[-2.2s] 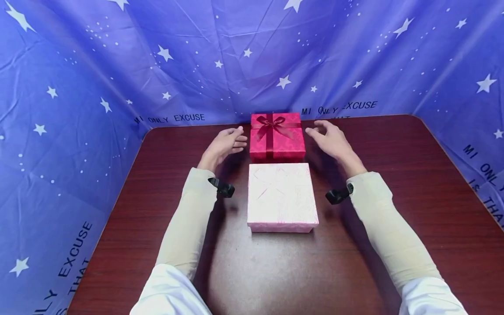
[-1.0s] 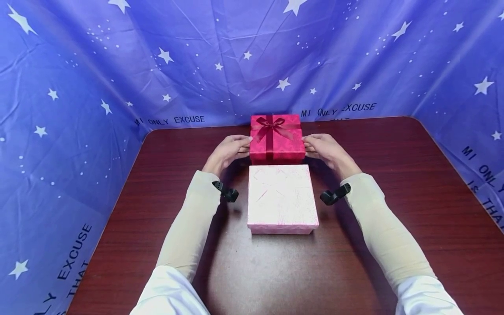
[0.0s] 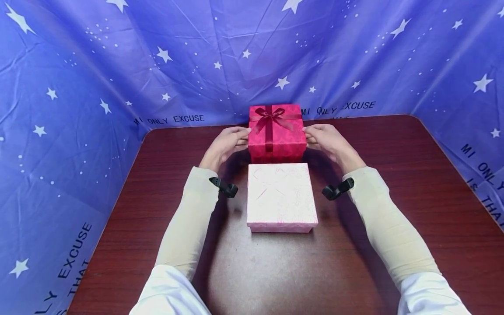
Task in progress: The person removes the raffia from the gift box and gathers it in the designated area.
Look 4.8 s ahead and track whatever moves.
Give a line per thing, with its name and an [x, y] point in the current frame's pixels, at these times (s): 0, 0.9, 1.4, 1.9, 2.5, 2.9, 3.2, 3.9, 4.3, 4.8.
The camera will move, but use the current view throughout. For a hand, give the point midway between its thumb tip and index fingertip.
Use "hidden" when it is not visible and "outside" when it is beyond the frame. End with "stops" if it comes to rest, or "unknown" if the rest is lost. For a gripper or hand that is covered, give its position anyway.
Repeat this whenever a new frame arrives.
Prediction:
red gift box lid with ribbon bow: [277, 127] [275, 114] [278, 106] [273, 119] [268, 118] [258, 117] [247, 118] [221, 129] [210, 137] [204, 144]
left hand: [255, 130] [250, 116] [249, 108] [246, 108] [243, 114] [232, 112] [223, 114] [198, 128] [189, 138] [185, 144]
right hand: [306, 129] [307, 115] [308, 113] [307, 112] [302, 111] [291, 110] [281, 111] [251, 122] [239, 130] [231, 139]

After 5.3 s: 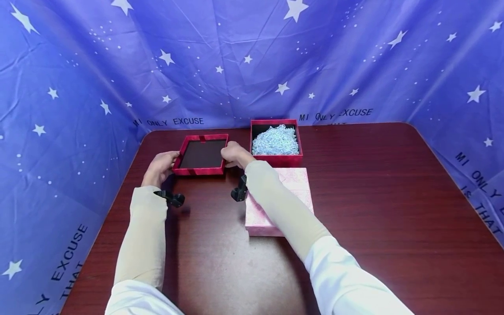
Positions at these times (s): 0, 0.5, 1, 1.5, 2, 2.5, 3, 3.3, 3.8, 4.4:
left hand: [182, 153] [184, 156] [184, 156] [184, 143] [218, 130] [245, 133] [255, 140] stops
right hand: [227, 151] [227, 153] [226, 151] [226, 128] [239, 120] [261, 115] [274, 123] [272, 131] [272, 139] [271, 145]

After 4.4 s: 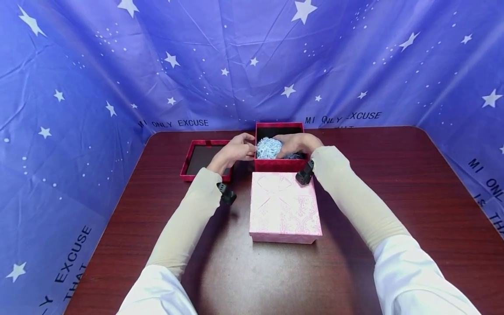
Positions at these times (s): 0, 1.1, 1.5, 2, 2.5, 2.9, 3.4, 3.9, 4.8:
light blue raffia bundle: [274, 148] [284, 139] [289, 133] [303, 125] [328, 120] [340, 129] [348, 142] [355, 146] [357, 147]
right hand: [277, 148] [288, 126] [298, 119] [316, 109] [343, 109] [357, 118] [365, 132] [370, 138] [376, 130]

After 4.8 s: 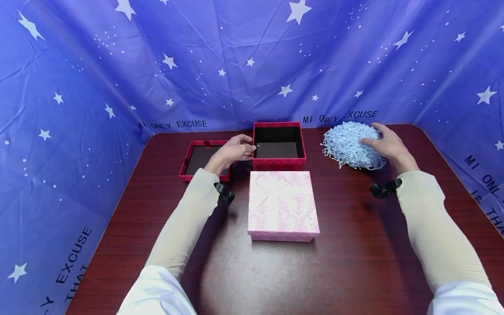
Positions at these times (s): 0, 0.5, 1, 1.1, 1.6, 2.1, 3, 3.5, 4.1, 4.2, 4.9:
left hand: [257, 145] [255, 145] [252, 155] [252, 158] [253, 171] [257, 180] [258, 184] [257, 184] [258, 183] stops
right hand: [372, 128] [367, 121] [344, 128] [341, 131] [328, 154] [315, 179] [313, 186] [312, 186] [312, 185] [312, 184] [313, 180]

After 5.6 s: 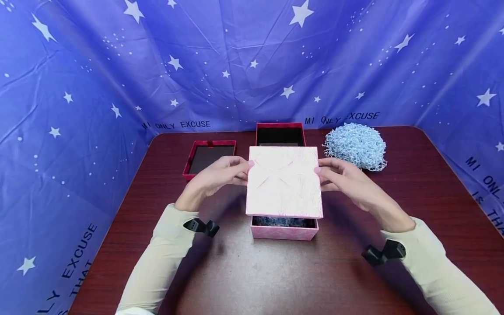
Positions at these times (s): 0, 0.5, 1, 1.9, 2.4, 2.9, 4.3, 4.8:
pink gift box lid with ribbon bow: [284, 181] [286, 163] [290, 146] [286, 144] [281, 144] [268, 145] [225, 162] [210, 170]
left hand: [257, 168] [254, 153] [257, 144] [254, 148] [251, 149] [238, 151] [198, 169] [184, 176]
right hand: [320, 167] [324, 155] [329, 146] [325, 147] [320, 148] [305, 149] [255, 172] [239, 183]

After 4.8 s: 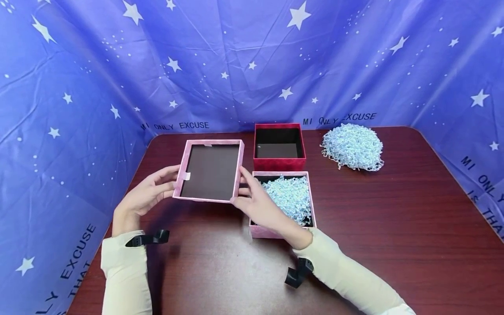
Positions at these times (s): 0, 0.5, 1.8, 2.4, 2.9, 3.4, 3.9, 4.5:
pink gift box lid with ribbon bow: [209, 171] [200, 180] [193, 206] stops
left hand: [183, 177] [174, 186] [168, 209] [170, 209] [171, 210] [169, 202] [169, 183] [196, 176]
right hand: [238, 183] [225, 192] [216, 217] [220, 220] [221, 220] [219, 218] [209, 211] [231, 184]

